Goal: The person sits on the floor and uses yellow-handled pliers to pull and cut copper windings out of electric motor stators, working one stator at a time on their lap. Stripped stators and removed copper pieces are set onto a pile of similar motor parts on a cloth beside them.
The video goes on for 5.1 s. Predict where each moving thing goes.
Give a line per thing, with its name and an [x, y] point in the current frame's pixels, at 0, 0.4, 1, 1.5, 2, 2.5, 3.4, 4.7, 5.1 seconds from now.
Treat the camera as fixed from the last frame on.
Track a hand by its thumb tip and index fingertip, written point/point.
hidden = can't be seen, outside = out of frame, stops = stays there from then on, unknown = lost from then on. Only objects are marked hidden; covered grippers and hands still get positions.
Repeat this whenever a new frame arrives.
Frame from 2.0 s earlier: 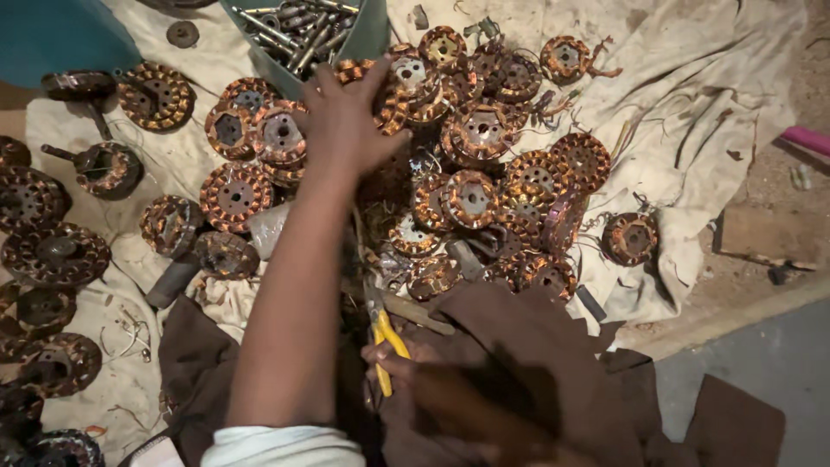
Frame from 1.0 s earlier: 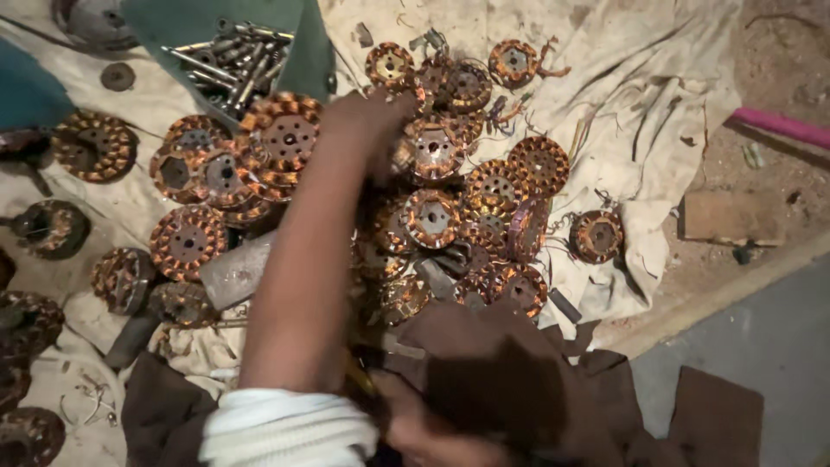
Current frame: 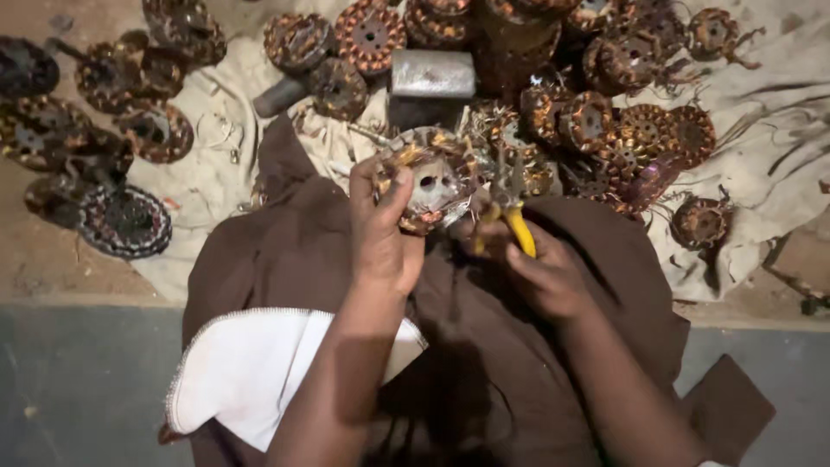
yellow-handled pliers: [507, 208] [461, 247] [479, 235] [477, 225] [464, 253] [468, 271] [465, 283] [471, 253] [503, 241]
grey stator with ragged copper windings: [428, 182] [379, 188] [412, 195] [413, 187] [399, 189] [382, 191] [404, 219] [404, 198] [425, 206]
left hand: [402, 179]/[388, 163] [391, 191]/[362, 147] [366, 175]/[389, 163] [363, 177]/[390, 156] [352, 169]/[363, 159] [297, 182]/[369, 148] [332, 195]/[381, 165] [368, 172]/[366, 161] [386, 199]/[397, 147]
right hand: [504, 250]/[485, 225] [479, 282]/[457, 264] [473, 249]/[482, 249] [462, 241]/[470, 215] [506, 282]/[463, 286] [512, 300]/[473, 311] [483, 318]/[458, 304] [498, 277]/[474, 284] [491, 258]/[497, 259]

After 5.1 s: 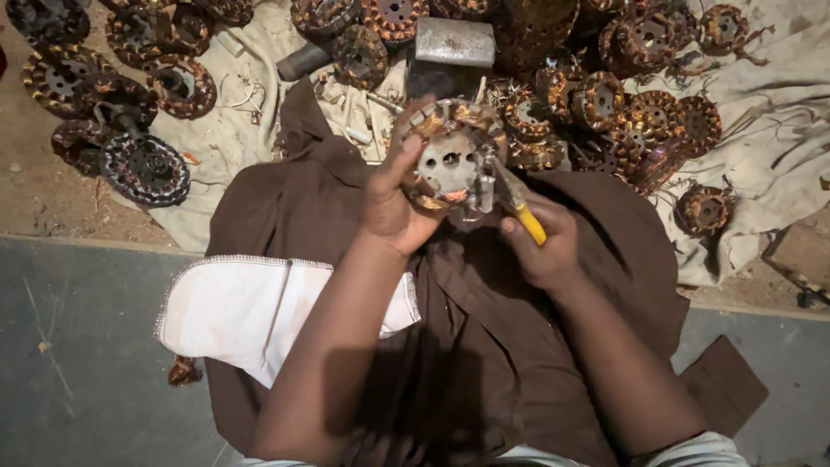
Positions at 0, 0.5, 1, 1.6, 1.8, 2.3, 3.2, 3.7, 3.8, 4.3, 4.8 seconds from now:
yellow-handled pliers: [517, 205] [571, 158] [513, 161] [506, 180] [502, 188] [558, 217] [572, 143] [620, 154] [638, 160] outside outside
grey stator with ragged copper windings: [450, 157] [449, 158] [434, 154] [457, 163] [454, 169] [445, 159] [497, 173] [588, 122] [605, 104] hidden hidden
left hand: [417, 143]/[428, 98] [425, 150]/[436, 112] [408, 134]/[416, 94] [441, 151]/[441, 103] [447, 160]/[451, 105] [383, 146]/[429, 99] [475, 165]/[479, 155] [494, 188]/[484, 161] [498, 191]/[489, 163] [503, 205]/[499, 187] [498, 209]/[494, 192]
right hand: [506, 221]/[510, 223] [541, 187]/[536, 174] [514, 197]/[520, 166] [500, 199]/[511, 192] [515, 199]/[507, 225] [564, 230]/[530, 229] [545, 176]/[542, 180] [603, 151]/[595, 145] [631, 146]/[617, 138] [583, 6]/outside outside

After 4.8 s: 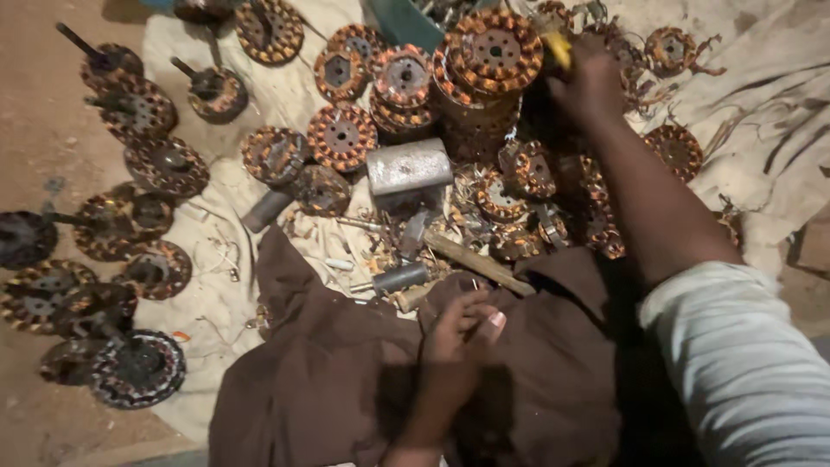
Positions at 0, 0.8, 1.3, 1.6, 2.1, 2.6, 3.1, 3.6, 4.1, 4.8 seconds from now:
yellow-handled pliers: [555, 45] [508, 278] [500, 277] [500, 308] [544, 242] [522, 254] [477, 322] [485, 318] [494, 347] [491, 321]
copper-wound stator with white leads: hidden [463, 321] [465, 318] [465, 322] [483, 298] [446, 292] [379, 277] [410, 297] [419, 357] [425, 328]
left hand: [497, 320]/[489, 296] [437, 301]/[437, 280] [455, 286]/[450, 271] [452, 278]/[440, 263] [437, 277]/[448, 259] [439, 285]/[429, 260] [357, 281]/[370, 254] [357, 307]/[387, 259] [370, 381]/[410, 276] [376, 341]/[403, 272]
right hand: [535, 58]/[549, 29] [496, 326]/[501, 302] [477, 345]/[485, 296] [456, 366]/[469, 294] [516, 277]/[530, 277] [526, 275]/[504, 261] [513, 346]/[481, 349] [516, 335]/[493, 342] [551, 374]/[487, 353] [486, 354]/[477, 313]

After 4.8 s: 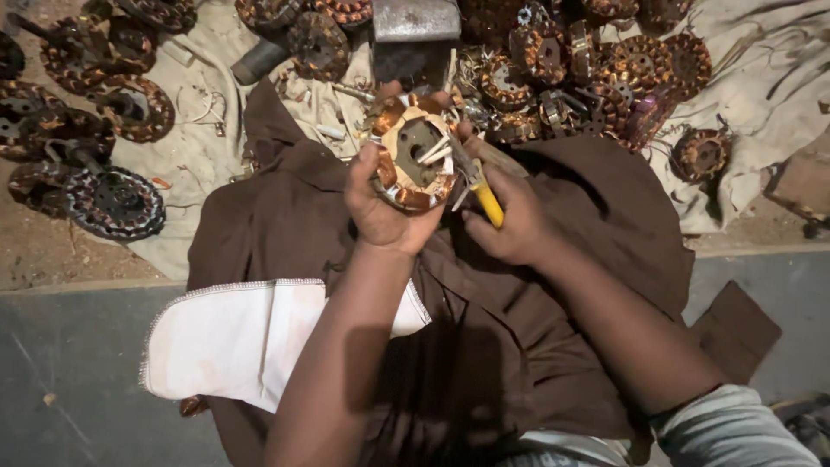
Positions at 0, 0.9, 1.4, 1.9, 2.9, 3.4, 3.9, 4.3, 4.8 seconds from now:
yellow-handled pliers: [477, 184] [486, 181] [482, 179] [478, 176] [494, 159] [551, 137] [493, 161] [497, 172] [487, 175]
copper-wound stator with white leads: [414, 150] [391, 146] [417, 161] [419, 163] [420, 151] [415, 151] [404, 145] [415, 157] [425, 161]
left hand: [364, 148]/[398, 93] [344, 143]/[379, 63] [391, 158]/[417, 84] [409, 176]/[435, 91] [389, 148]/[408, 80] [398, 148]/[401, 77] [370, 133]/[382, 63] [397, 139]/[409, 69] [415, 150]/[431, 80]
right hand: [468, 217]/[465, 175] [489, 197]/[476, 198] [486, 203]/[480, 203] [475, 197]/[474, 184] [495, 180]/[494, 171] [525, 172]/[526, 133] [499, 186]/[490, 177] [503, 193]/[498, 183] [491, 188]/[485, 189]

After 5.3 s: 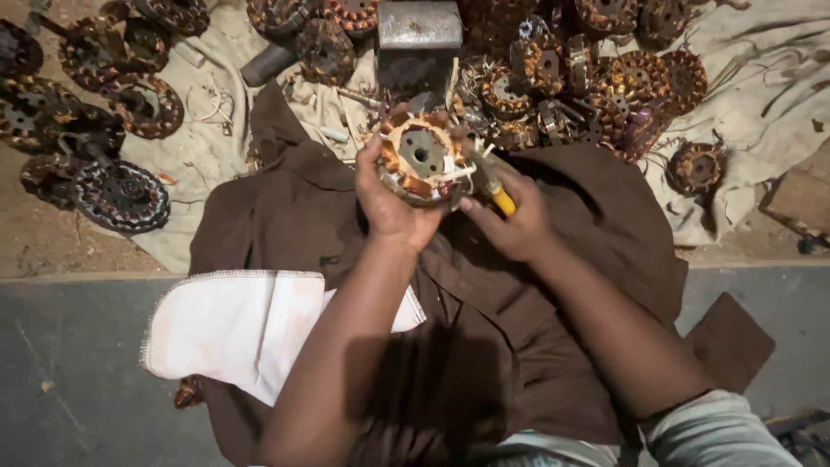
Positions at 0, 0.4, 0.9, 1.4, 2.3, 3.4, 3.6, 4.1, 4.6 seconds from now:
yellow-handled pliers: [493, 188] [504, 143] [461, 191] [452, 183] [465, 176] [545, 167] [493, 152] [471, 154] [471, 157]
copper-wound stator with white leads: [420, 156] [396, 143] [373, 136] [368, 137] [374, 133] [438, 157] [422, 148] [399, 136] [396, 138]
left hand: [375, 137]/[409, 104] [351, 127]/[375, 94] [345, 132]/[342, 79] [340, 134]/[333, 77] [340, 134]/[343, 75] [425, 149]/[420, 105] [420, 141]/[407, 98] [418, 142]/[374, 96] [427, 149]/[379, 91]
right hand: [465, 202]/[472, 166] [499, 164]/[494, 157] [472, 213]/[463, 211] [460, 205]/[452, 206] [463, 199]/[464, 191] [543, 185]/[524, 180] [491, 188]/[497, 160] [491, 195]/[494, 165] [495, 201]/[495, 171]

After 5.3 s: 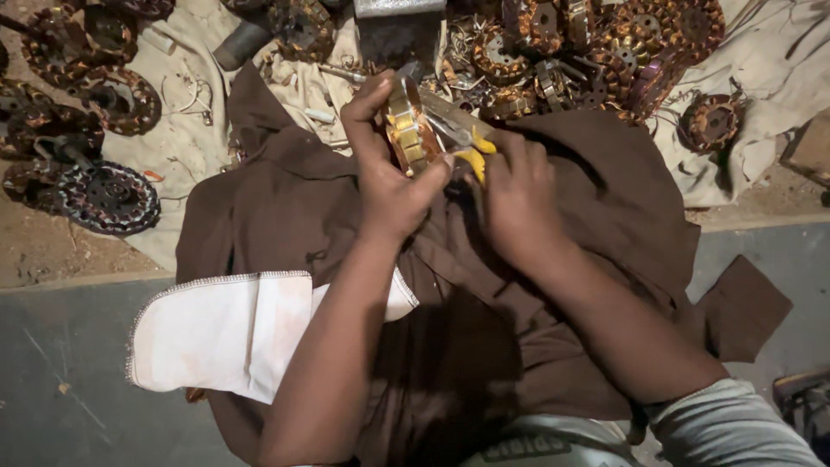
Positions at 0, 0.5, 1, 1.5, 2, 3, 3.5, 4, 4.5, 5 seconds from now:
yellow-handled pliers: [467, 144] [472, 159] [495, 174] [506, 160] [461, 172] [496, 99] [485, 103] [472, 138] [467, 126] [476, 143]
copper-wound stator with white leads: [410, 128] [383, 130] [415, 136] [418, 137] [360, 121] [399, 107] [419, 117] [405, 124] [399, 127] [408, 132]
left hand: [438, 154]/[383, 89] [363, 149]/[354, 64] [370, 139]/[415, 82] [405, 105]/[392, 81] [320, 97]/[330, 85] [404, 136]/[369, 67] [434, 167]/[391, 57] [415, 126]/[397, 63] [390, 106]/[388, 71] [385, 111]/[413, 90]
right hand: [476, 181]/[488, 157] [486, 179]/[471, 194] [499, 198]/[472, 195] [495, 178]/[484, 186] [456, 199]/[469, 189] [498, 146]/[502, 109] [496, 149]/[498, 113] [468, 162]/[480, 144] [466, 157]/[478, 133] [475, 161]/[475, 166]

